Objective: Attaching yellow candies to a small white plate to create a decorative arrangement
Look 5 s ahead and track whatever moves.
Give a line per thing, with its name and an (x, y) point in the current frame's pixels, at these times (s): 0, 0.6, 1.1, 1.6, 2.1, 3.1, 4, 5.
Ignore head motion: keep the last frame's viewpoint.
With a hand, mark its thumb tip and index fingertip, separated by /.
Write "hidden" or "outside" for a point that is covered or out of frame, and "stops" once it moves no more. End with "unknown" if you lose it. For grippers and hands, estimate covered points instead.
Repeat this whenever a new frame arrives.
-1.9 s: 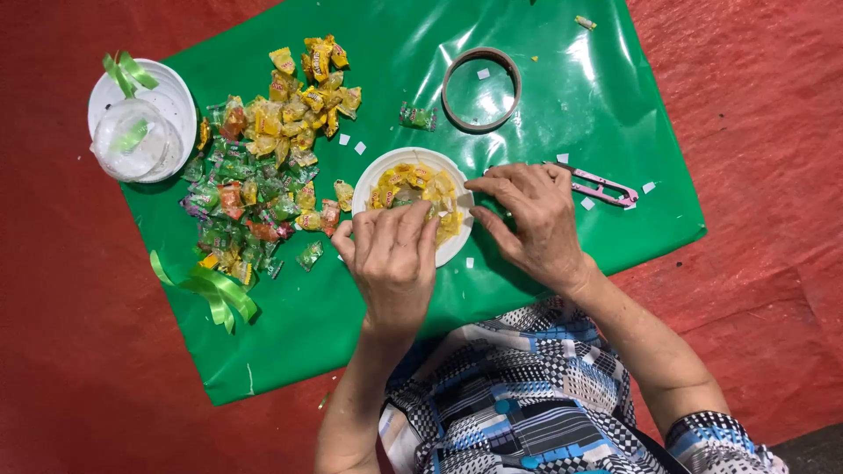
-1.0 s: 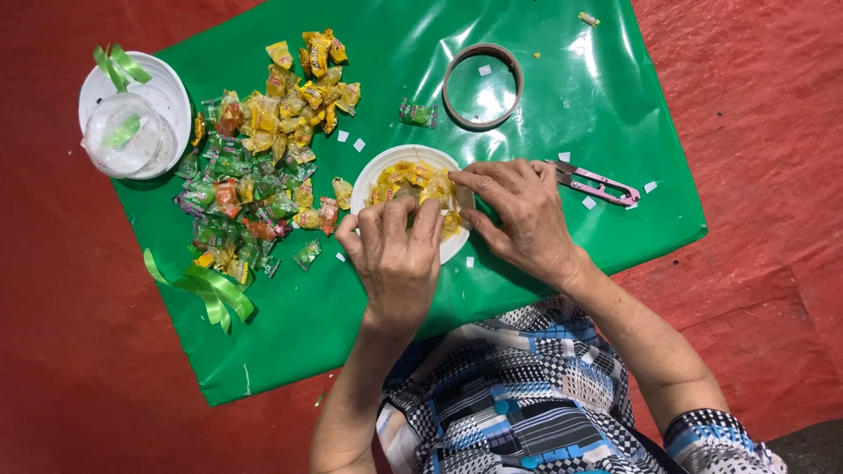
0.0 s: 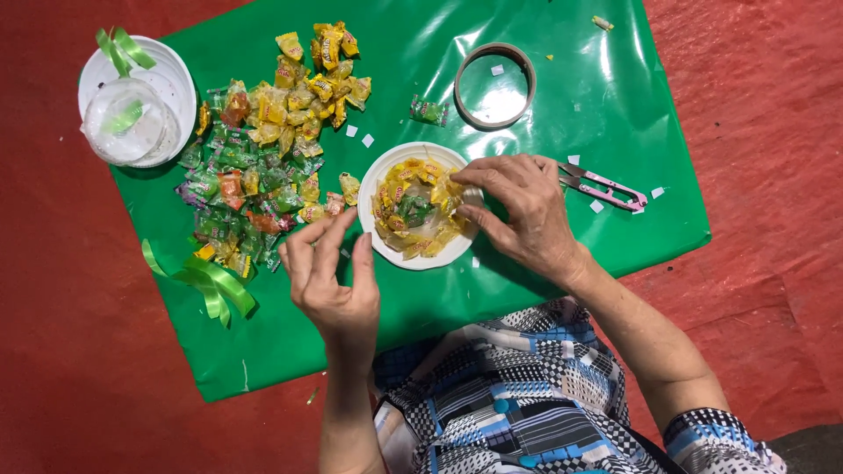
yellow wrapped candy: (321, 109) (321, 109) (321, 109) (321, 109) (321, 109) (321, 109) (332, 103) (310, 138)
left hand: (364, 235)/(353, 210) (392, 239)/(385, 219) (431, 226)/(420, 212) (446, 201)/(443, 204) (438, 206)/(444, 203) (337, 238)/(342, 224) (280, 277)/(276, 261) (277, 239)/(267, 221)
right hand: (454, 204)/(457, 181) (441, 202)/(448, 199) (466, 194)/(467, 169) (454, 209)/(452, 176) (451, 211)/(452, 178) (470, 188)/(471, 174) (335, 106)/(331, 96) (309, 134)/(305, 128)

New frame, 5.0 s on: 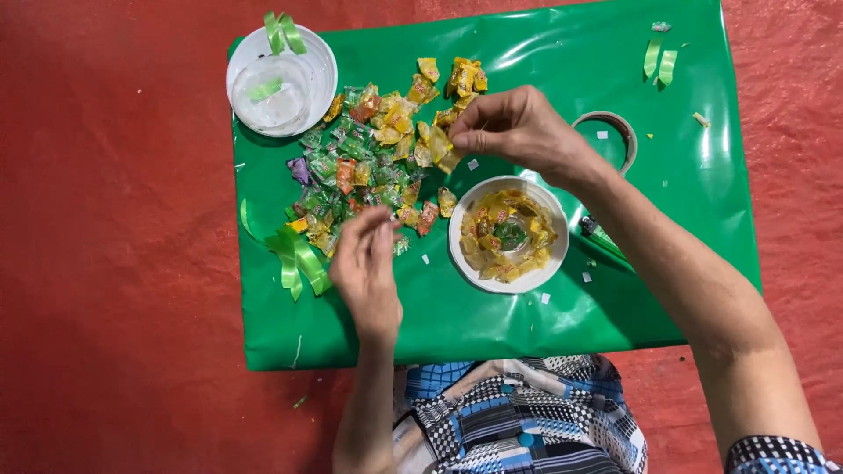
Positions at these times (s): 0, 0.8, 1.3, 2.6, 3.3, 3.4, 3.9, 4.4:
yellow wrapped candy: (444, 150) (492, 233) (519, 279) (563, 357) (561, 259) (554, 254) (533, 249) (527, 249)
left hand: (388, 230)/(385, 212) (446, 207)/(443, 187) (513, 292)/(508, 288) (560, 363)/(555, 343) (494, 282)/(484, 263) (497, 276)/(483, 257) (504, 277)/(489, 245) (505, 275)/(491, 244)
right hand: (454, 146)/(449, 141) (495, 224)/(494, 209) (525, 270)/(531, 271) (565, 362)/(558, 350) (563, 258)/(563, 250) (555, 252)/(555, 245) (536, 240)/(540, 239) (531, 239)/(536, 242)

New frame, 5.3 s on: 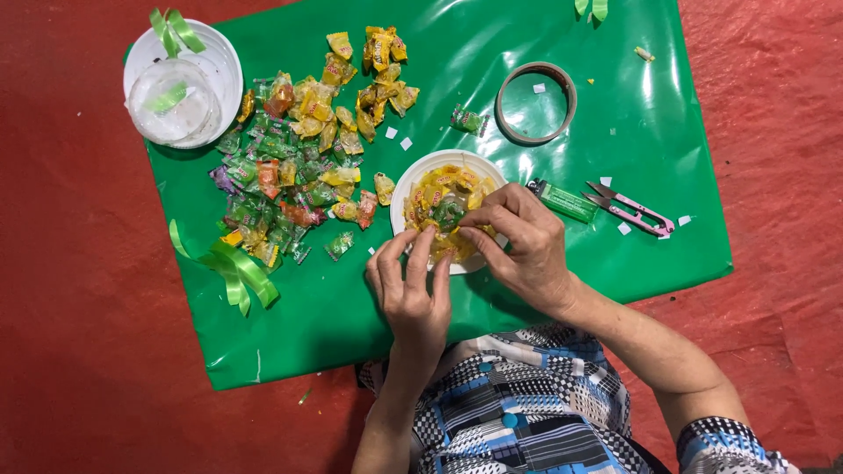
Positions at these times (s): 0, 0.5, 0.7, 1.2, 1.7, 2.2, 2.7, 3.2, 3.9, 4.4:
left hand: (448, 252)/(433, 227) (447, 250)/(434, 226) (446, 250)/(433, 226) (447, 251)/(434, 227) (446, 250)/(435, 228) (445, 251)/(434, 227) (449, 249)/(433, 227) (457, 245)/(454, 229) (455, 231)/(461, 229) (452, 230)/(460, 228)
right hand: (460, 220)/(463, 221) (467, 216)/(467, 216) (465, 215)/(467, 215) (463, 220)/(465, 220) (459, 220)/(463, 220) (473, 229)/(462, 228) (477, 233)/(462, 231) (519, 211)/(505, 202) (476, 205)/(472, 197) (479, 201)/(477, 200)

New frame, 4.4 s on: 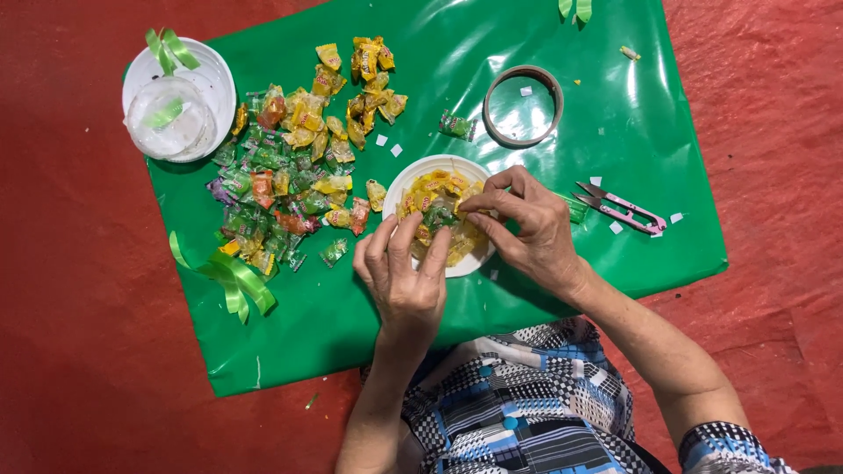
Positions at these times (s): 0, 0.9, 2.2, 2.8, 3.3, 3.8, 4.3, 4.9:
yellow wrapped candy: (356, 132) (356, 132) (356, 132) (355, 130) (344, 152) (468, 255) (531, 341) (475, 243)
left hand: (442, 235)/(449, 232) (446, 238)/(448, 232) (327, 216)/(325, 198) (372, 134)/(349, 137) (331, 156)/(334, 159) (450, 262)/(454, 263) (527, 334)/(534, 339) (464, 268)/(466, 259)
right hand: (468, 206)/(466, 204) (477, 243)/(468, 240) (483, 192)/(464, 192) (514, 165)/(497, 161) (518, 163)/(503, 156) (515, 274)/(489, 225) (540, 335)/(531, 328) (492, 222)/(489, 225)

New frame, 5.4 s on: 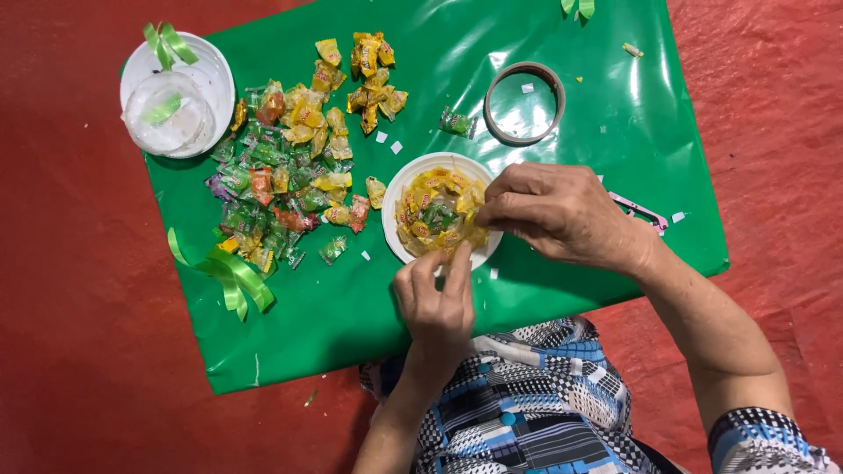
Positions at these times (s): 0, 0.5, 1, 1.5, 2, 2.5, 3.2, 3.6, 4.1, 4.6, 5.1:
yellow wrapped candy: (472, 232) (471, 231) (462, 239) (460, 238) (467, 232) (463, 236) (457, 241) (459, 235) (452, 236) stops
right hand: (482, 214)/(484, 223) (475, 215)/(478, 224) (465, 222)/(460, 234) (470, 224)/(466, 242) (480, 215)/(479, 227) (469, 218)/(469, 231) (458, 226)/(463, 235) (469, 219)/(464, 227) (466, 226)/(462, 220) stops

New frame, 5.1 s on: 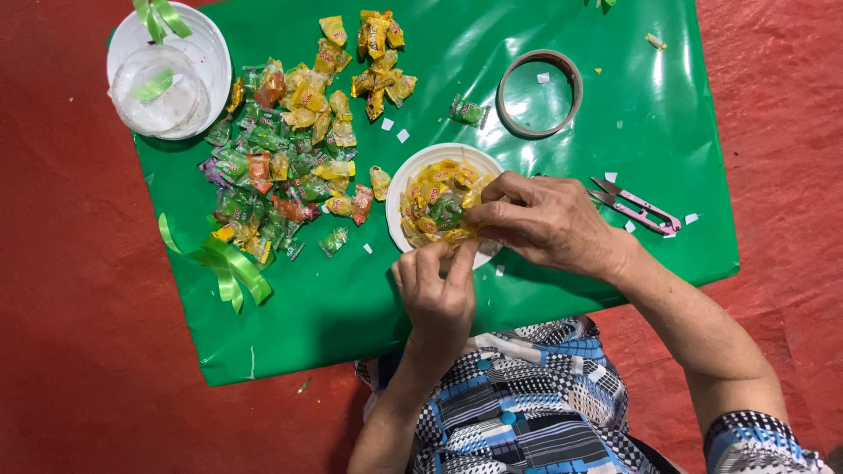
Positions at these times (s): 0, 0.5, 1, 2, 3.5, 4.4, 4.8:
left hand: (466, 246)/(474, 248) (455, 249)/(403, 192) (451, 236)/(428, 184) (419, 223)/(416, 187) (370, 190)/(375, 169) (375, 196)/(384, 170) (356, 194)/(372, 169)
right hand: (474, 224)/(468, 218) (491, 225)/(480, 168) (469, 232)/(458, 182) (468, 231)/(455, 182) (546, 191)/(541, 167) (586, 179)/(575, 159) (589, 175)/(577, 158)

